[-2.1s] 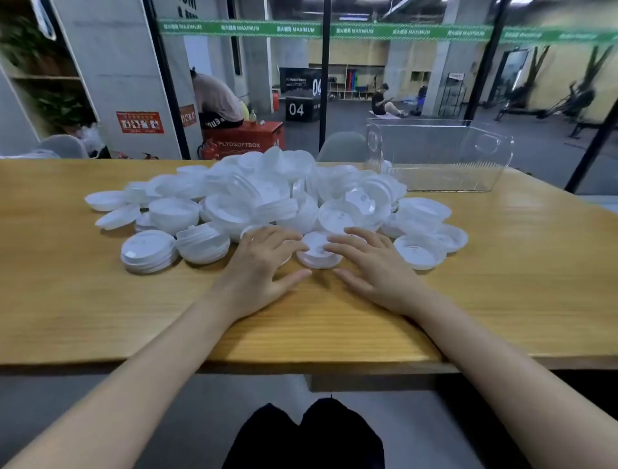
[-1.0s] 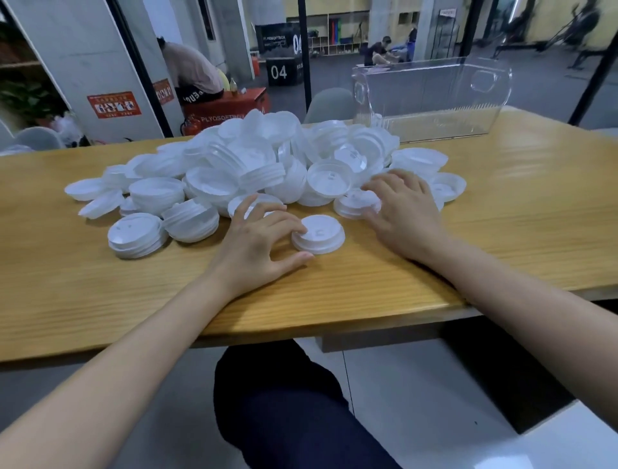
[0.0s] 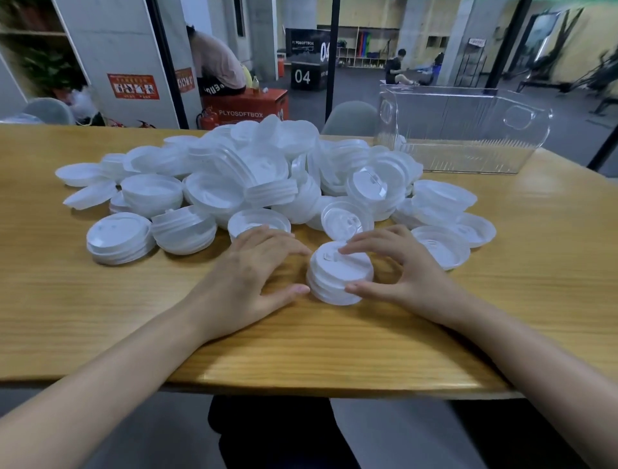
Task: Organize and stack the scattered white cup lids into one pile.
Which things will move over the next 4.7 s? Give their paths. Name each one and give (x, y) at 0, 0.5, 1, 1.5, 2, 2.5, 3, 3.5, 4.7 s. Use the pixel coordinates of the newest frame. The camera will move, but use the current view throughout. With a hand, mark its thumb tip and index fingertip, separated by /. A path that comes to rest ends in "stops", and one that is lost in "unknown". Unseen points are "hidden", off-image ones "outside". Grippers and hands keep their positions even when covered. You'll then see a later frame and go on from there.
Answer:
stack of white cup lids: (335, 285) (336, 284) (340, 268) (340, 267) (340, 266) (337, 271) (340, 270) (346, 264) (357, 267)
white cup lid: (347, 219) (347, 219) (347, 220) (386, 234) (383, 234) (348, 239) (341, 253) (349, 255) (360, 257)
white cup lid: (440, 248) (440, 248) (440, 248) (440, 248) (440, 248) (440, 248) (440, 248) (432, 245) (395, 243)
left hand: (308, 285)/(309, 250) (310, 289)/(311, 258) (323, 272)/(326, 263) (318, 279)/(325, 269) (317, 277)/(328, 270) (324, 287)/(326, 214) (319, 285)/(329, 243) (336, 286)/(353, 262) (357, 288)/(356, 232)
right hand: (347, 287)/(339, 251) (344, 295)/(332, 262) (364, 247)/(359, 234) (407, 215)/(406, 203) (379, 255)/(382, 223) (353, 270)/(351, 232) (349, 280)/(341, 242) (404, 254)/(407, 228) (425, 242)/(423, 230)

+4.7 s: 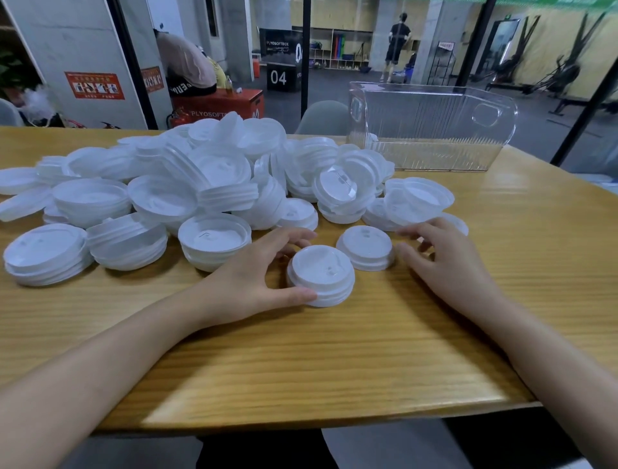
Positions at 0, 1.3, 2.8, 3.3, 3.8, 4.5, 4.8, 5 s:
stack of white cup lids: (321, 277) (322, 284) (333, 257) (337, 262) (338, 263) (337, 270) (337, 265) (339, 263)
white cup lid: (366, 247) (325, 265) (332, 247) (337, 252) (338, 252) hidden hidden hidden
white cup lid: (412, 205) (412, 205) (378, 231) (375, 230) (384, 212) (340, 246) stops
left hand: (322, 299)/(320, 237) (321, 304)/(322, 230) (313, 272)/(326, 251) (314, 280)/(327, 259) (314, 281)/(329, 239) (316, 279)/(326, 227) (317, 281)/(331, 246) (315, 282)/(329, 255)
right hand: (396, 245)/(394, 231) (336, 281)/(320, 255) (391, 228)/(389, 211) (378, 253)/(381, 205) (388, 233)/(383, 211) (348, 272)/(336, 241) (347, 272)/(334, 241) (375, 236)/(374, 217)

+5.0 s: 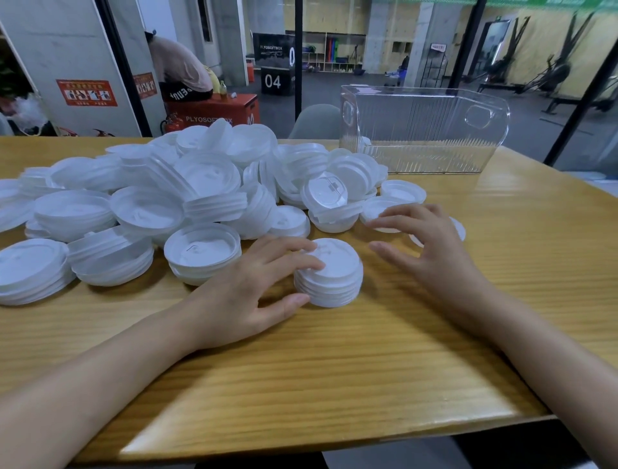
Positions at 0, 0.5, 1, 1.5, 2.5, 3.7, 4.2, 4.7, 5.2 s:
stack of white cup lids: (329, 275) (329, 275) (329, 275) (329, 274) (327, 282) (319, 294) (317, 302) (320, 304) (322, 309)
white cup lid: (385, 213) (391, 223) (373, 228) (376, 243) (329, 257) (321, 273) stops
short stack of white cup lids: (202, 252) (202, 252) (202, 252) (202, 252) (202, 252) (206, 287) (192, 297) (188, 343) (188, 343)
white cup lid: hidden hidden hidden hidden hidden (222, 262) (220, 255) (219, 258) (222, 246)
left hand: (305, 294)/(320, 265) (306, 294)/(321, 265) (306, 293)/(322, 266) (305, 293)/(320, 265) (309, 291)/(318, 232) (213, 262)/(209, 242) (231, 287)/(218, 232) (230, 285)/(218, 236) (236, 269)/(222, 224)
right hand: (368, 244)/(366, 225) (410, 238)/(407, 215) (401, 215)/(401, 201) (373, 259)/(372, 232) (338, 286)/(324, 244) (318, 321)/(318, 249) (318, 331)/(317, 248) (330, 328)/(331, 244) (349, 323)/(346, 243)

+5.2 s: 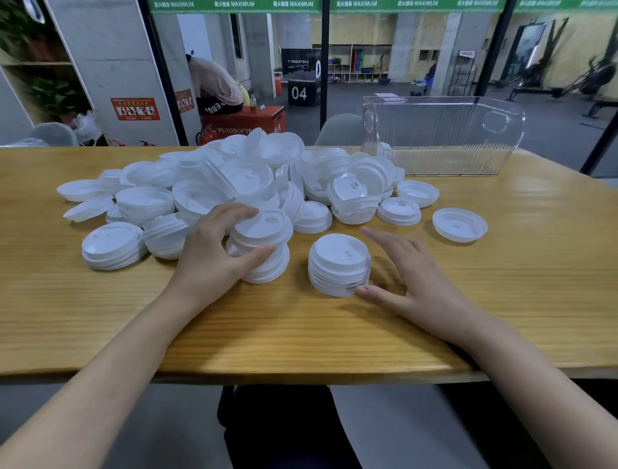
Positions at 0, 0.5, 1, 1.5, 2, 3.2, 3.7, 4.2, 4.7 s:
white cup lid: (261, 227) (337, 242) (338, 250) (338, 249) (341, 249) hidden hidden hidden hidden
white cup lid: hidden (251, 237) (251, 237) (260, 242) (302, 230) (338, 244) (338, 244) hidden hidden
white cup lid: hidden hidden hidden hidden hidden (265, 249) (276, 228) (339, 239) (340, 242)
left hand: (272, 245)/(261, 210) (349, 264)/(339, 228) (349, 275)/(342, 230) (272, 260)/(256, 223) (310, 253)/(300, 220) (282, 273)/(270, 227) (288, 246)/(275, 212) (344, 265)/(339, 231) (339, 259)/(338, 234)
right hand: (360, 286)/(360, 227) (366, 268)/(358, 228) (369, 265)/(354, 240) (365, 270)/(354, 237) (368, 269)/(365, 226) (364, 270)/(356, 238) (365, 270)/(357, 235) (373, 261)/(369, 227) (351, 286)/(368, 215)

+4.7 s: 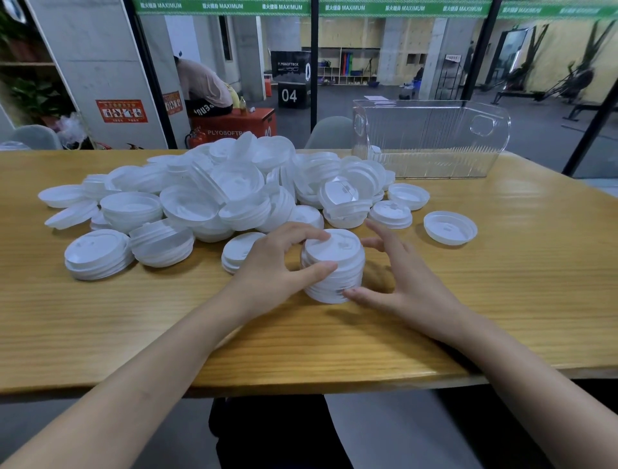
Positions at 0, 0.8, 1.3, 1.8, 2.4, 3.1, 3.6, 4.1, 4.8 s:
stack of white cup lids: (333, 270) (334, 234) stops
white cup lid: (332, 248) (335, 220) (334, 223) (333, 222) hidden hidden hidden hidden hidden
white cup lid: (390, 214) (390, 214) (389, 215) (392, 190) (332, 217) (335, 219) (334, 219) (335, 217) hidden
white cup lid: (450, 228) (450, 228) (450, 228) (450, 228) (450, 228) (450, 228) (387, 210) (386, 240) (336, 205)
left hand: (332, 265)/(330, 239) (324, 234)/(330, 218) (312, 235)/(318, 224) (308, 229)/(312, 204) (303, 226)/(311, 200) (320, 241)/(330, 216) (314, 237)/(323, 210) (311, 238)/(322, 213) (307, 236)/(311, 195)
right hand: (344, 292)/(360, 220) (377, 211)/(377, 196) (385, 221)/(394, 208) (383, 197)/(389, 184) (336, 237)/(326, 213) (396, 227)/(403, 207) (413, 197)/(409, 181) (378, 241)/(379, 225) (337, 221)/(330, 202)

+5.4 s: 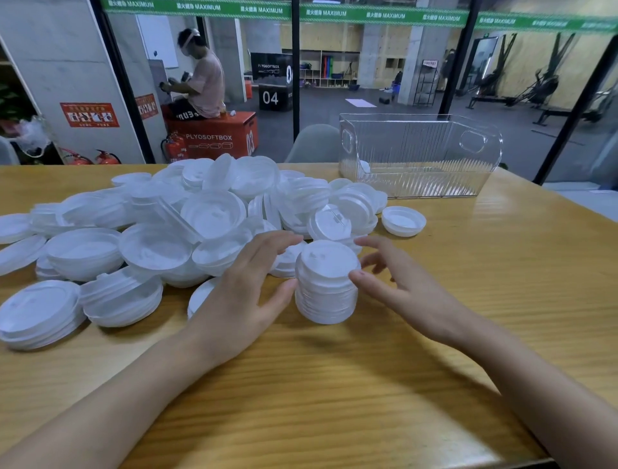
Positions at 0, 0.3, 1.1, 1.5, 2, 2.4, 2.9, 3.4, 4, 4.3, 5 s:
stack of white cup lids: (326, 283) (308, 290) (308, 292) (308, 291) (304, 292) (304, 292) (304, 290) stops
white cup lid: (327, 261) (309, 264) (308, 270) (307, 269) (305, 267) hidden hidden hidden hidden hidden hidden
white cup lid: (330, 223) (330, 223) (373, 251) (381, 278) (360, 240) (307, 258) (305, 263) (307, 265) (304, 263) hidden hidden
white cup lid: hidden hidden (339, 238) (339, 238) (339, 238) (339, 238) (339, 238) (339, 237) (337, 224) (307, 255) (307, 260)
left hand: (292, 282)/(302, 240) (277, 264)/(289, 244) (293, 294)/(300, 274) (293, 292)/(298, 264) (278, 279)/(282, 243) (271, 270)/(278, 239) (278, 278)/(287, 259) (277, 278)/(288, 259) (274, 276)/(281, 242) (268, 269)/(273, 235) (277, 277)/(287, 257)
right hand: (355, 278)/(347, 243) (338, 283)/(328, 257) (392, 235)/(386, 225) (371, 285)/(374, 252) (364, 257)/(353, 225) (307, 291)/(298, 247) (318, 273)/(309, 232) (337, 249)/(346, 225) (346, 240)/(345, 220) (324, 280)/(316, 247) (350, 253)/(348, 236)

